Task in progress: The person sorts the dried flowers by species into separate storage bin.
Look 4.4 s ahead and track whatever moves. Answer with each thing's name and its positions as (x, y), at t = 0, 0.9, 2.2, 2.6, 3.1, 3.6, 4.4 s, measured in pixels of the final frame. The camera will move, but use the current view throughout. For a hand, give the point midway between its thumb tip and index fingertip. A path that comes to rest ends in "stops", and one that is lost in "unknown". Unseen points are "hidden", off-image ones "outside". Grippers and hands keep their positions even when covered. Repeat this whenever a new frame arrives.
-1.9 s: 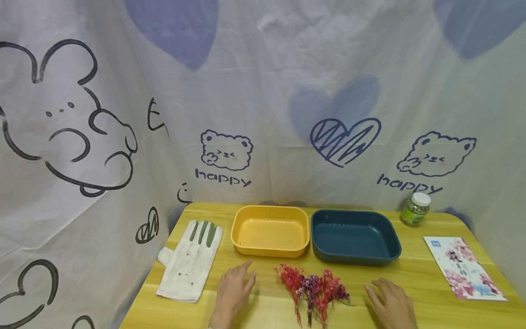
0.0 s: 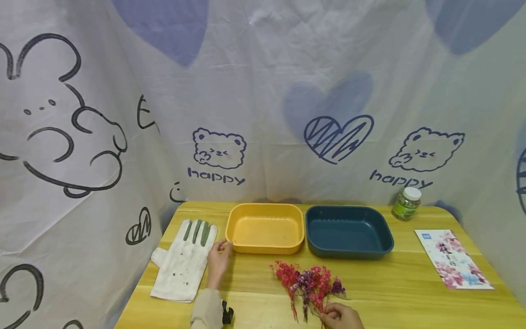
red dried flower sprig: (321, 284) (327, 279) (301, 223) (287, 219) (265, 229) (268, 224) (268, 224)
right hand: (317, 307) (320, 299) (295, 239) (286, 231) (284, 232) (286, 232) (312, 247)

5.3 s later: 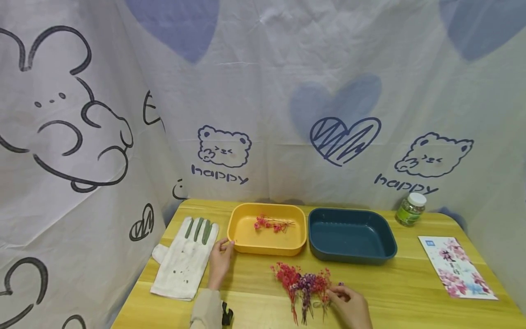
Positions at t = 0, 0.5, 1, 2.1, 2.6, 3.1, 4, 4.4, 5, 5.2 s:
red dried flower sprig: (323, 285) (323, 285) (325, 285) (330, 276) (334, 276) (336, 276) (336, 278) (335, 276) stops
right hand: (322, 283) (317, 295) (318, 297) (328, 285) (329, 285) (334, 285) (335, 287) (335, 285) stops

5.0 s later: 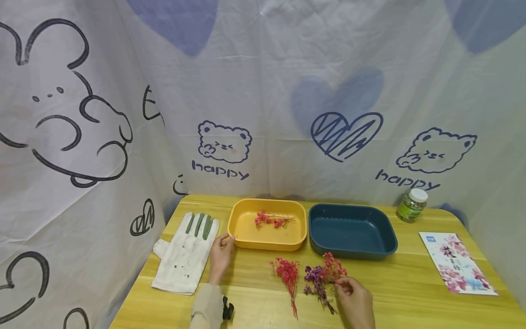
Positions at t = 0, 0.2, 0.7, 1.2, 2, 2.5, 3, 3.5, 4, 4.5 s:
red dried flower sprig: (332, 269) (334, 269) (338, 265) (333, 256) (303, 232) (287, 220) (283, 228) stops
right hand: (332, 277) (333, 277) (338, 275) (331, 266) (307, 239) (291, 224) (288, 226) (288, 230) (290, 252) (289, 275)

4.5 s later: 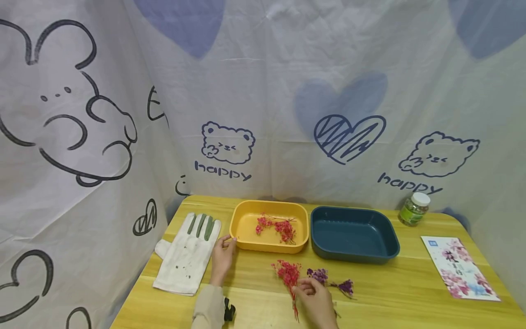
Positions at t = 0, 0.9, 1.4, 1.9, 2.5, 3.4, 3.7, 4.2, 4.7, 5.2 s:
red dried flower bunch with long stems: (288, 277) (291, 277) (288, 277) (285, 257) (284, 224) (255, 235) stops
right hand: (291, 277) (291, 292) (290, 291) (285, 273) (285, 237) (281, 230) (280, 231) (289, 228) (310, 236) (346, 242)

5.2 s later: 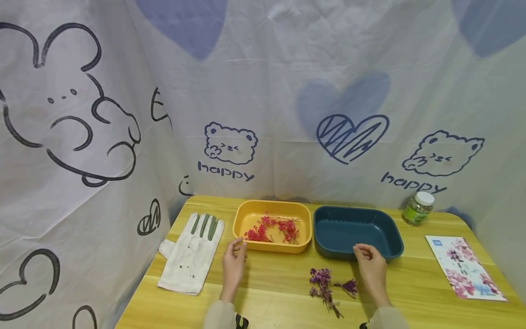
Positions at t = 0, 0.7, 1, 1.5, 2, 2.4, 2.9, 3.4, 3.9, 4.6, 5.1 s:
purple dried flower sprig: (321, 290) (321, 290) (321, 290) (321, 290) (322, 288) (323, 288) (320, 284) (320, 280) (322, 253) (330, 221) (334, 240)
left hand: (243, 236) (280, 258) (301, 274) (325, 293) (327, 293) (325, 293) (324, 297) (320, 292) (320, 263) (325, 231) (322, 237)
right hand: (349, 242) (393, 249) stops

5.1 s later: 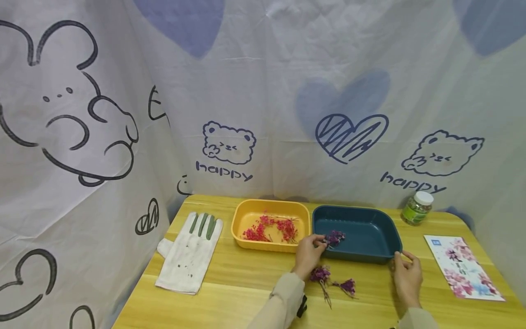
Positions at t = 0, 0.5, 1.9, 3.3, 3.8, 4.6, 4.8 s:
purple and white dried flower sprig: (321, 277) (321, 277) (321, 276) (324, 268) (323, 235) (323, 216) (324, 217)
left hand: (321, 237) (320, 244) (322, 284) (317, 276) (317, 244) (317, 225) (318, 226)

